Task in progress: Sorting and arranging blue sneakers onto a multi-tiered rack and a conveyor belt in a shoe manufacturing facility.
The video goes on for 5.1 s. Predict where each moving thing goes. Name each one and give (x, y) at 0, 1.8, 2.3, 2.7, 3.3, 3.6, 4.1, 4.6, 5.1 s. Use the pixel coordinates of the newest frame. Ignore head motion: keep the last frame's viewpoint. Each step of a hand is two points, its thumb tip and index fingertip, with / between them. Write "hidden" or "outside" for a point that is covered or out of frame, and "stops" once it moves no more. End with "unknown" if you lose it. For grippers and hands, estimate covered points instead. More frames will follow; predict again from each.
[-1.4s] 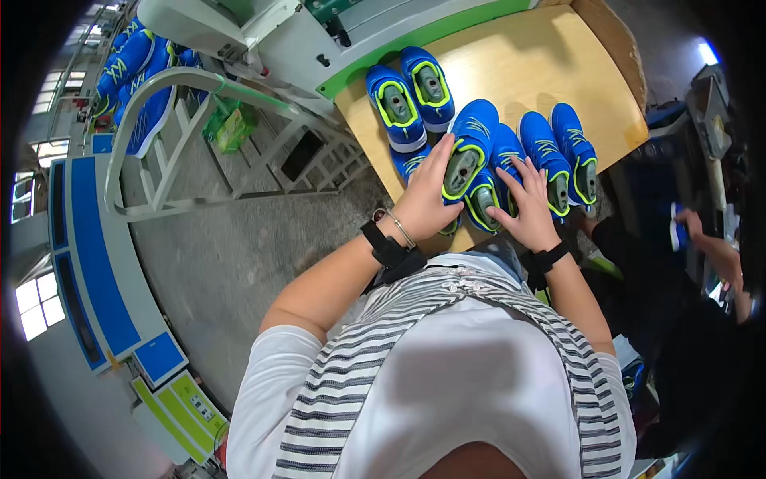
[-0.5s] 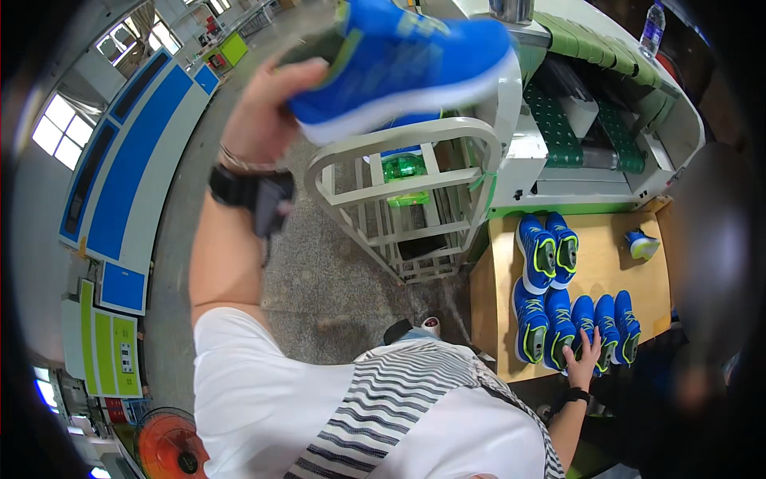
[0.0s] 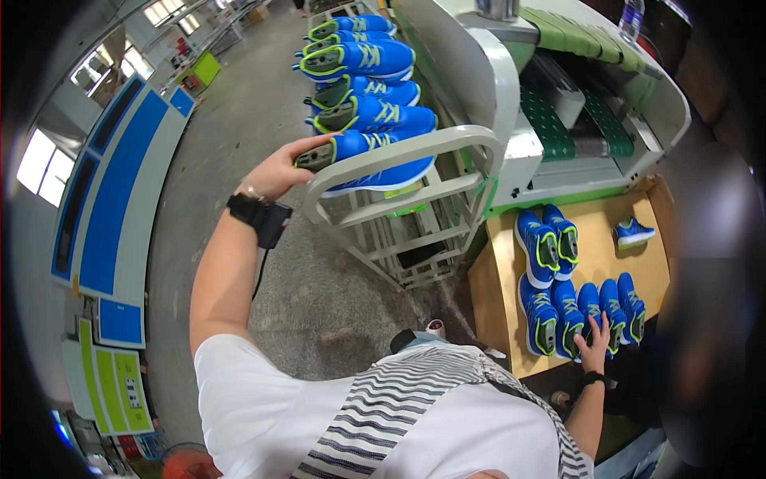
blue sneaker with lime trim: hidden (633, 270) (635, 257) (621, 257) (416, 54) (347, 107) stops
left hand: (323, 179)/(339, 139) (566, 288)/(568, 281) (604, 279)/(602, 238) (619, 281)/(617, 239) (362, 103)/(321, 32) (287, 142)/(298, 93) (269, 74)/(255, 57) (599, 224)/(598, 211) (638, 242)/(627, 222)
right hand: (577, 340)/(591, 319) (640, 267)/(657, 258) (645, 282)/(666, 246) (634, 292)/(655, 268) (624, 318)/(638, 297) (623, 319)/(638, 299) (620, 317)/(639, 298) (614, 326)/(631, 315) (614, 331)/(632, 318)

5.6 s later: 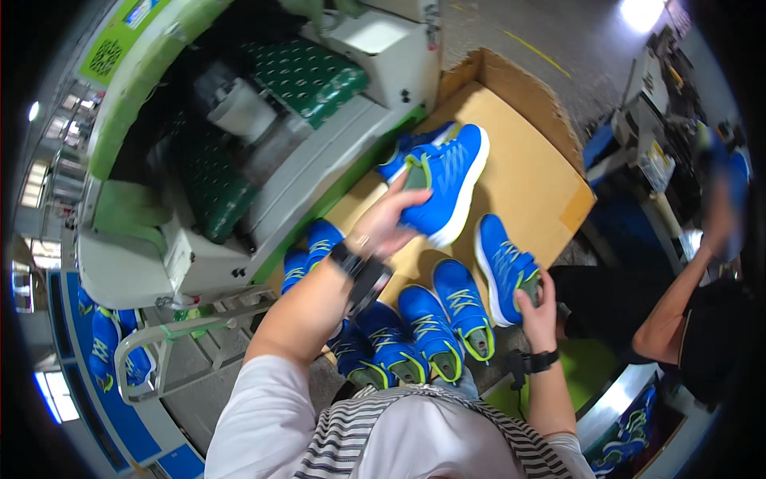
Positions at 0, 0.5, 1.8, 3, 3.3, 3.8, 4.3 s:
blue sneaker with lime trim: (507, 269) (284, 53) (263, 42) (263, 42) (263, 42) hidden hidden
blue sneaker with lime trim: (445, 182) (199, 163) (184, 136) (184, 136) (184, 136) hidden hidden
blue sneaker with lime trim: (413, 150) (413, 150) (413, 150) (473, 303) (314, 398) (208, 433) (166, 385)
blue sneaker with lime trim: hidden hidden (434, 179) (304, 380) (267, 436) (243, 464) (180, 415)
left hand: (429, 190)/(431, 167) (193, 158)/(164, 168) (428, 242)/(408, 203) (309, 387)/(314, 345) (277, 444)/(278, 412) (256, 470)/(251, 459) (190, 424)/(187, 415)
right hand: (516, 293)/(537, 266) (281, 67)/(289, 28) (482, 237)/(481, 215) (512, 298)/(525, 265) (380, 393)/(386, 347) (223, 428)/(217, 399) (178, 383)/(176, 361)

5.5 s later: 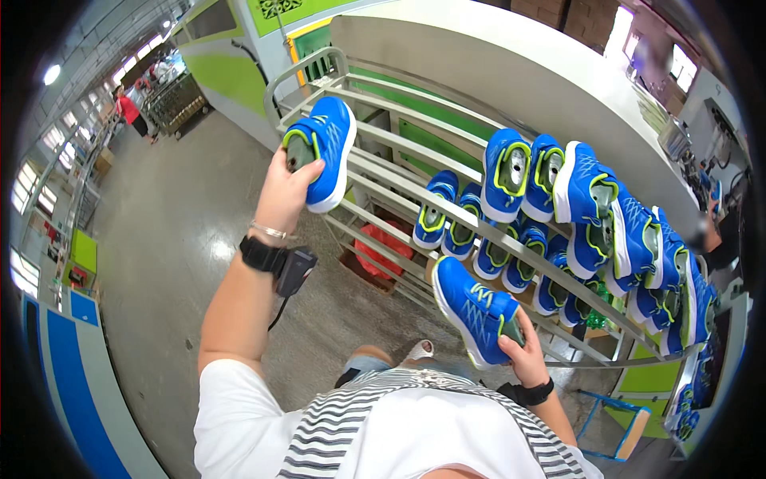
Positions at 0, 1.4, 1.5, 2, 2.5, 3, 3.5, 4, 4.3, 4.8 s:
blue sneaker with lime trim: (476, 311) (535, 349) (531, 344) (530, 357) (527, 349) (525, 362) (533, 380) (536, 376) (542, 357) (552, 193)
blue sneaker with lime trim: (321, 152) (329, 116) stops
blue sneaker with lime trim: (505, 174) (388, 104) (363, 104) stops
blue sneaker with lime trim: (545, 177) (545, 177) (545, 177) (545, 177) (545, 177) (538, 178) (439, 146) stops
blue sneaker with lime trim: (586, 186) (586, 186) (586, 186) (570, 182) (409, 115) (403, 118) stops
blue sneaker with lime trim: (589, 245) (589, 245) (589, 245) (589, 245) (589, 245) (589, 245) (589, 245) (570, 198) (484, 154) (475, 153)
left hand: (318, 164)/(309, 142) (374, 127)/(377, 85) (394, 132)/(404, 81) (535, 204)/(556, 152) (404, 132)/(409, 85) (544, 212)/(557, 165) (561, 208)/(564, 135) (547, 221)/(564, 187) (473, 189)/(489, 156) (478, 199)/(482, 154)
right hand: (499, 340)/(507, 303) (530, 385)/(551, 370) (527, 378)/(549, 363) (528, 393)/(549, 383) (517, 388)/(542, 371) (510, 397)/(533, 382) (517, 412)/(539, 402) (522, 407)/(539, 395) (530, 393)/(552, 380) (555, 214)/(593, 202)

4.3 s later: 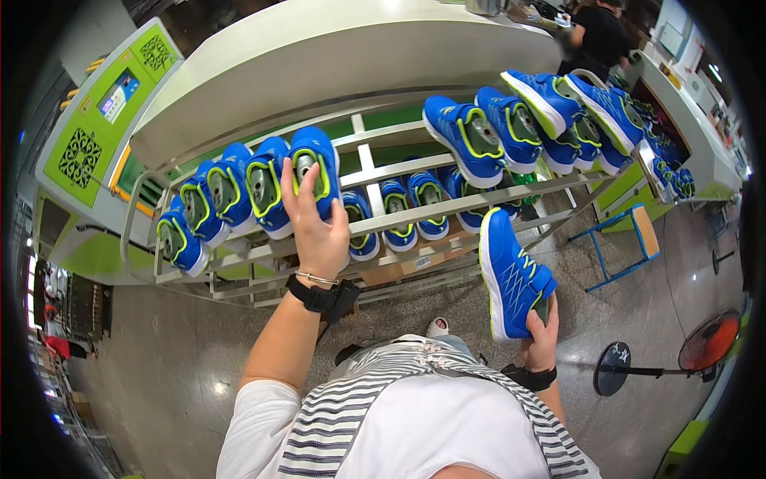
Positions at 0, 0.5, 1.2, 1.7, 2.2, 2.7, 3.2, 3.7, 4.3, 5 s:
blue sneaker with lime trim: (515, 275) (404, 146) (387, 155) (353, 155) (326, 163) (425, 144) (429, 150) stops
blue sneaker with lime trim: (181, 241) (181, 241) (181, 241) (159, 244) (163, 239) (155, 217) (385, 170) (387, 171) (390, 172) (357, 151)
blue sneaker with lime trim: (314, 170) (313, 172) (276, 187) stops
blue sneaker with lime trim: (541, 102) (541, 102) (541, 102) (541, 102) (541, 102) (541, 102) (545, 104) (526, 96) (318, 170) (314, 168)
left hand: (334, 201)/(321, 165) (346, 205)/(316, 167) (209, 249)/(148, 253) (169, 256)/(146, 252) (162, 253)/(150, 251) (151, 265)/(138, 252) (409, 200)/(352, 170) (418, 209)/(346, 174) (315, 242)/(277, 211) (334, 190)/(312, 159)
right hand: (530, 312)/(541, 281) (420, 164)/(449, 121) (390, 170)/(415, 132) (349, 179)/(379, 140) (319, 185)/(351, 144) (435, 162)/(458, 136) (545, 108)/(560, 93) (508, 151)/(538, 134) (319, 216)/(319, 179) (344, 188)/(363, 145)

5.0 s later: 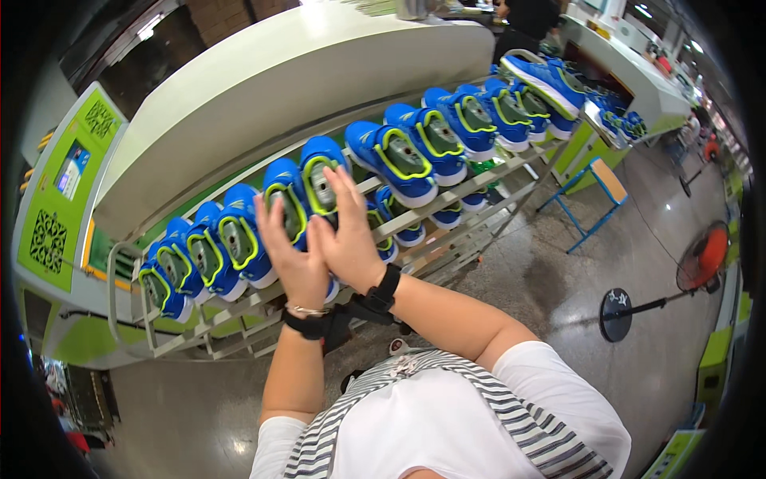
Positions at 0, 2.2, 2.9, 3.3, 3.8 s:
blue sneaker with lime trim: (545, 84) (408, 121) (416, 135) (415, 136) (322, 164)
blue sneaker with lime trim: (391, 162) (354, 159) (339, 182) (360, 168) (375, 167)
blue sneaker with lime trim: (326, 180) (296, 217) stops
blue sneaker with lime trim: (287, 206) (260, 240) stops
left hand: (311, 223)/(282, 197) (378, 173)/(324, 151) (351, 193)/(295, 176) (376, 184)/(323, 167) (317, 215)/(287, 183)
right hand: (319, 219)/(329, 172) (426, 159)/(455, 115) (421, 170)/(449, 127) (421, 172)/(452, 128) (331, 226)/(346, 160)

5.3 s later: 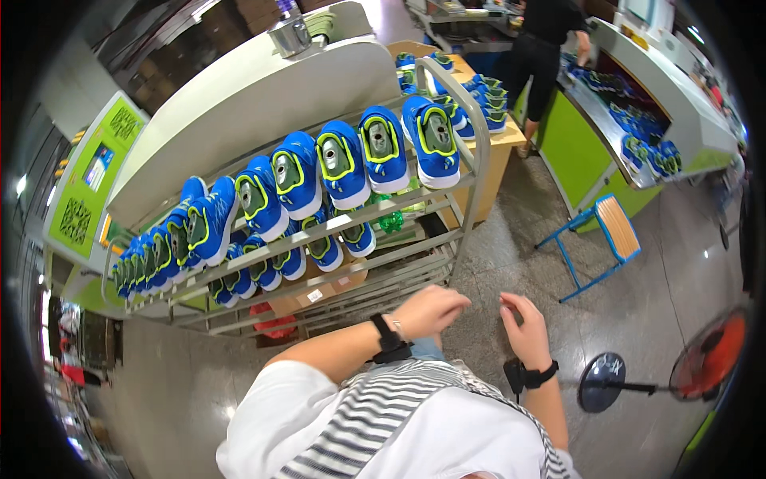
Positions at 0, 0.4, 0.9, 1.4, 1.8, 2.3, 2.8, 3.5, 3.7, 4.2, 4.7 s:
blue sneaker with lime trim: hidden (439, 64) (439, 64) (439, 64) (439, 64) (439, 64) (448, 66) (404, 15) (269, 105) (183, 184) (208, 226)
left hand: (457, 313)/(466, 306) (538, 289)/(541, 283) (518, 224)/(515, 223) (492, 215)/(482, 216) (490, 176)/(485, 177) (486, 135)/(480, 135) (485, 88)/(475, 89) (468, 37)/outside (355, 106)/(255, 77) (218, 199)/(163, 182) (209, 241)/(186, 231)
right hand: (504, 311)/(503, 297) (574, 274)/(573, 263) (603, 222)/(601, 216) (564, 147)/(558, 145) (536, 126)/(533, 123) (446, 75)/(449, 70) (453, 65)/(450, 66) (488, 123)/(471, 116) (485, 127)/(468, 115) (495, 130)/(476, 114) (498, 128)/(478, 113)

